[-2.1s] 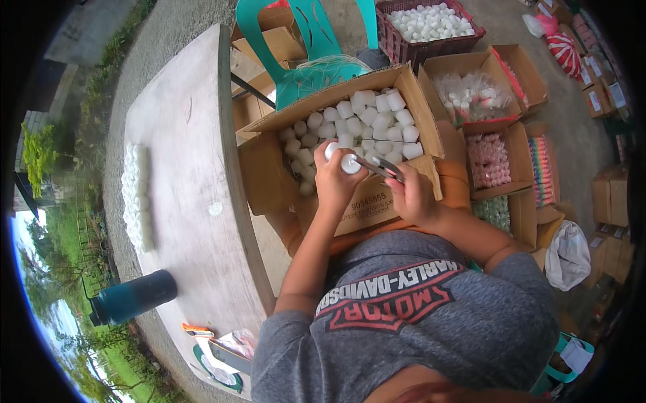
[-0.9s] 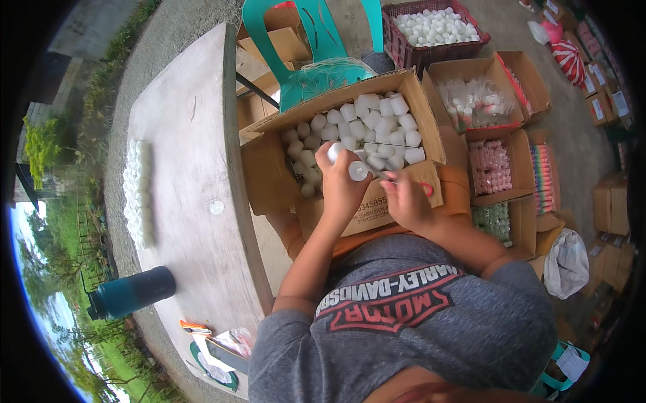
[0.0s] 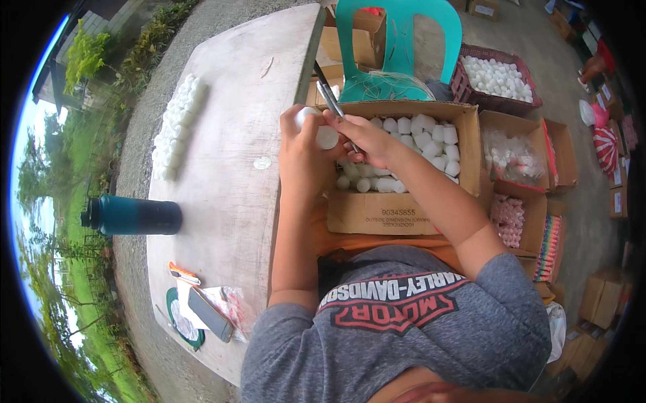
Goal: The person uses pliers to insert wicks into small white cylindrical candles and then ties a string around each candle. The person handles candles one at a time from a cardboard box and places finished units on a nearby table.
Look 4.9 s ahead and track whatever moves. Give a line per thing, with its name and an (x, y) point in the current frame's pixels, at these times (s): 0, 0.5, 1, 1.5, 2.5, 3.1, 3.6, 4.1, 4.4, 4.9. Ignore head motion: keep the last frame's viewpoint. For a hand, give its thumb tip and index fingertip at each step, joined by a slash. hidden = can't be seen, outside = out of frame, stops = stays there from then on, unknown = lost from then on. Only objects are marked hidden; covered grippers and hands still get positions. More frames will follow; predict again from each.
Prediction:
metal pliers: (335, 109) (264, 113) (278, 148) (265, 134) (426, 164) (429, 172) (424, 176) (407, 178) (414, 184) (432, 196)
small white candle: (326, 137) (282, 154) (245, 170) (262, 144) stops
small white candle: (306, 118) (268, 139) (237, 157) (239, 154) (242, 147) stops
small white candle: hidden hidden hidden hidden hidden hidden (378, 167) (394, 179) stops
left hand: (338, 137)/(323, 122) (266, 157)/(249, 134) (224, 172)/(219, 165) (254, 156)/(235, 144) (265, 145)/(257, 137) (407, 188)/(396, 177) (381, 159)/(390, 154) (404, 188)/(398, 171) stops
right hand: (326, 118)/(329, 133) (275, 140)/(278, 116) (261, 173)/(268, 148) (275, 158)/(281, 137) (405, 175)/(421, 172) (429, 184)/(435, 178) (424, 191)/(425, 184) (420, 196)/(424, 185) (413, 202)/(418, 193) (414, 199)/(421, 195)

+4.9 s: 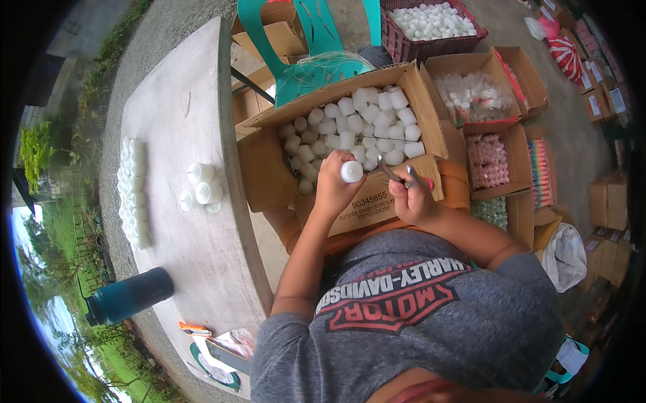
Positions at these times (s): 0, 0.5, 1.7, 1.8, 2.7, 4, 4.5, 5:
metal pliers: (396, 174) (415, 124) (412, 136) (401, 136) (374, 158) (337, 142) (371, 152) (324, 139)
small white candle: (351, 171) (331, 156) hidden hidden hidden hidden hidden hidden
small white candle: hidden hidden (372, 155) (375, 160) (365, 161) (323, 181) hidden hidden
small white candle: hidden hidden hidden hidden hidden hidden (342, 158) (293, 162)
left hand: (364, 175)/(353, 161) (346, 161)/(335, 153) (369, 166)/(354, 133) (370, 175)/(363, 140) (368, 170)/(357, 147) (319, 155)/(324, 152) (357, 163)/(347, 151) (321, 177)/(306, 160)
right hand: (377, 185)/(384, 178) (400, 143)/(399, 152) (378, 162)/(393, 149) (377, 168)/(392, 151) (387, 174)/(394, 168) (362, 156)/(355, 141) (366, 170)/(356, 143) (342, 164)/(345, 143)

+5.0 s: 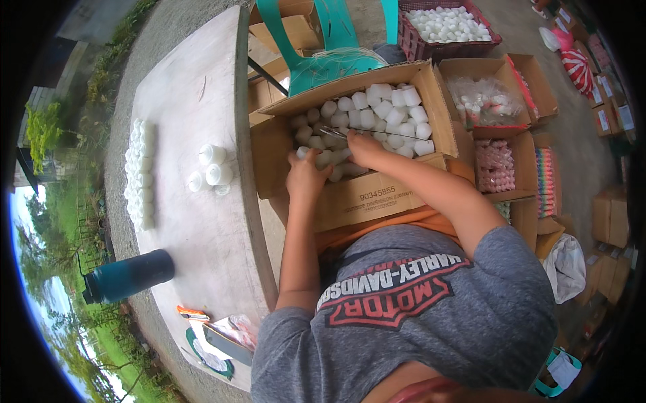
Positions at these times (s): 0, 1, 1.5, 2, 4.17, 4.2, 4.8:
metal pliers: (335, 133) (394, 126) (379, 156) (411, 155) (363, 146) (363, 144) (375, 110)
small white candle: (304, 153) (334, 144) stops
left hand: (331, 170)/(317, 152) (369, 161)/(351, 144) (371, 162)/(351, 146) (370, 160)/(350, 144) (358, 157)/(346, 137) (359, 157)/(347, 138) (363, 162)/(351, 139)
right hand: (351, 159)/(356, 138) (396, 146)/(400, 140) (388, 176)/(394, 166) (388, 172)/(393, 164) (377, 168)/(381, 156) (377, 167)/(382, 156) (369, 131)/(370, 138)

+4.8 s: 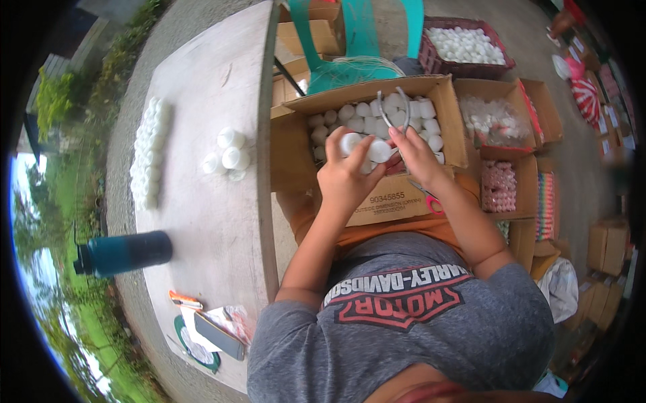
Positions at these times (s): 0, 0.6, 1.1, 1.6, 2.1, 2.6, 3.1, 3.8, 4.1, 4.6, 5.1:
metal pliers: (395, 116) (249, 96) (247, 147) (238, 134) (265, 147) (236, 143) (396, 117) (415, 149) (418, 148) (416, 144) (415, 139)
small white candle: hidden (253, 137) (237, 136) stops
small white candle: hidden (229, 192) (244, 187) (242, 157) stops
small white candle: (351, 144) (232, 209) (250, 209) (234, 197) (221, 185) (229, 193) (213, 180) stops
small white candle: (380, 151) (260, 207) (280, 217) (268, 215) (252, 193) (235, 175) stops
small white candle: hidden hidden hidden hidden hidden hidden hidden hidden hidden (386, 154) (303, 139)
left hand: (379, 164)/(371, 140) (213, 203)/(213, 190) (223, 203)/(226, 180) (222, 200)/(232, 181) (219, 184)/(225, 175) (236, 205)/(210, 192) (283, 159)/(269, 141) (360, 155)/(357, 145) (356, 154)/(352, 142) (390, 161)/(380, 148) (299, 128)/(298, 124)
right hand: (388, 135)/(386, 142) (249, 146)/(258, 115) (245, 189)/(260, 168) (251, 167)/(255, 136) (263, 198)/(273, 160) (249, 185)/(254, 153) (380, 140)/(390, 134) (408, 167)/(415, 167) (408, 165)/(414, 167) (417, 161)/(421, 163) (415, 156)/(420, 160)

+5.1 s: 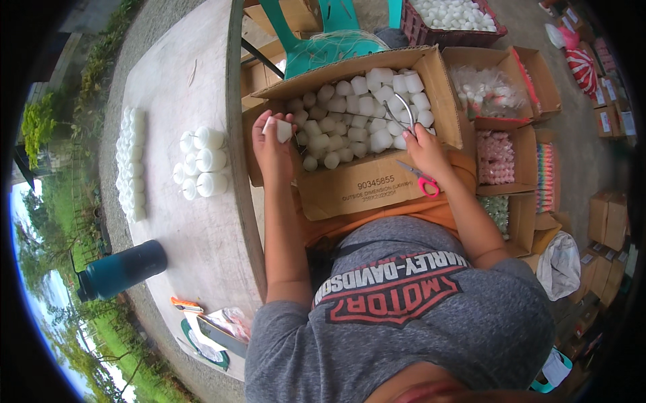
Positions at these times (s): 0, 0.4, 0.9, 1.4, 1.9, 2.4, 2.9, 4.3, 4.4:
metal pliers: (403, 116) (409, 119) (404, 120) (402, 120) (401, 121) (403, 113) (388, 139) (471, 182) (455, 166)
small white candle: (280, 129) (280, 142) hidden hidden hidden hidden hidden hidden hidden
small white candle: hidden hidden hidden hidden (326, 121) (372, 139) (382, 148) (407, 167) (405, 166)
left hand: (273, 118)/(272, 113) (267, 128)/(268, 118) (312, 141)/(296, 135) (316, 136)/(316, 126) (329, 130)/(324, 113) (375, 150)/(366, 125) (387, 160)/(372, 138) (410, 182)/(406, 153) (409, 181)/(405, 153)
right hand: (404, 134)/(410, 138) (408, 135)/(413, 143) (405, 136)/(411, 142) (404, 137)/(410, 142) (402, 137)/(408, 141) (407, 135)/(411, 136) (404, 162)/(408, 156) (432, 169)/(440, 161) (425, 163)/(430, 157)

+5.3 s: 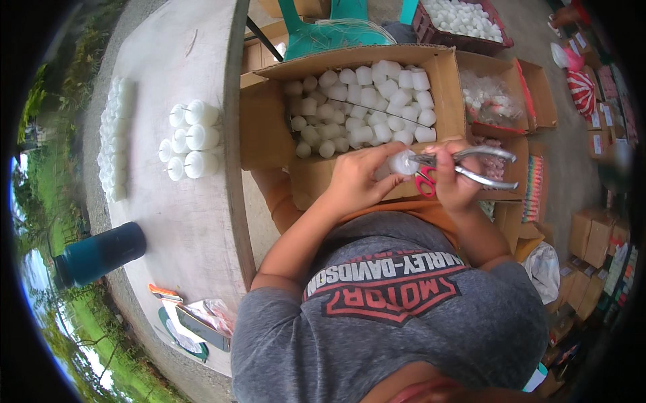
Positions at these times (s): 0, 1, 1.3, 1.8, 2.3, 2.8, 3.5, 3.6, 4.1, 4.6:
metal pliers: (464, 165) (298, 120) (324, 117) (386, 113) (400, 131) (377, 146) (396, 142) (382, 142) (384, 140) (388, 139)
small white candle: (403, 163) (381, 200) hidden hidden hidden hidden hidden hidden hidden hidden
small white candle: hidden hidden (343, 115) (380, 145) (364, 143) (371, 150) (376, 146) stops
left hand: (405, 181)/(405, 150) (385, 156)/(401, 155) (396, 151)/(392, 148) (381, 157)/(379, 125) (373, 158)/(358, 140) (374, 163)/(362, 143) (377, 158)/(366, 141) (378, 157)/(366, 141) (377, 159)/(367, 140) (377, 160)/(364, 145)
right hand: (443, 151)/(442, 151) (313, 140)/(318, 133) (345, 112)/(355, 118) (381, 131)/(382, 139) (400, 145)/(407, 133) (388, 165)/(393, 157) (392, 159)/(400, 157) stops

